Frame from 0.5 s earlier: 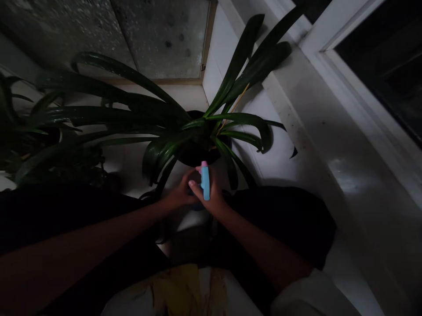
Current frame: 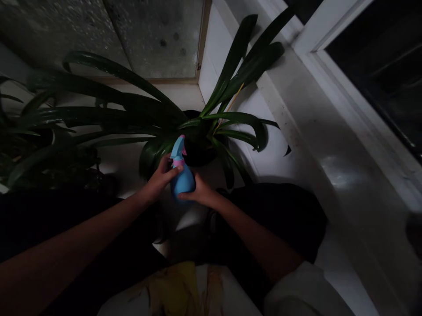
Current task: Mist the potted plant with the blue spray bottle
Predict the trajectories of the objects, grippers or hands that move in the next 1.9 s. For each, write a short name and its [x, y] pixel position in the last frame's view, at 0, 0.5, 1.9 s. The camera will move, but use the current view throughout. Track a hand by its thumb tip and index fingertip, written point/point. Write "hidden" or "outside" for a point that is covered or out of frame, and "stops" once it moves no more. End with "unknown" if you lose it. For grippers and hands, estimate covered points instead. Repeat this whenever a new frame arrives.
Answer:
left hand: [183, 165]/[180, 154] [195, 185]/[192, 160] [200, 164]/[200, 165]
right hand: [176, 198]/[183, 169] [178, 189]/[182, 170] [183, 187]/[187, 167]

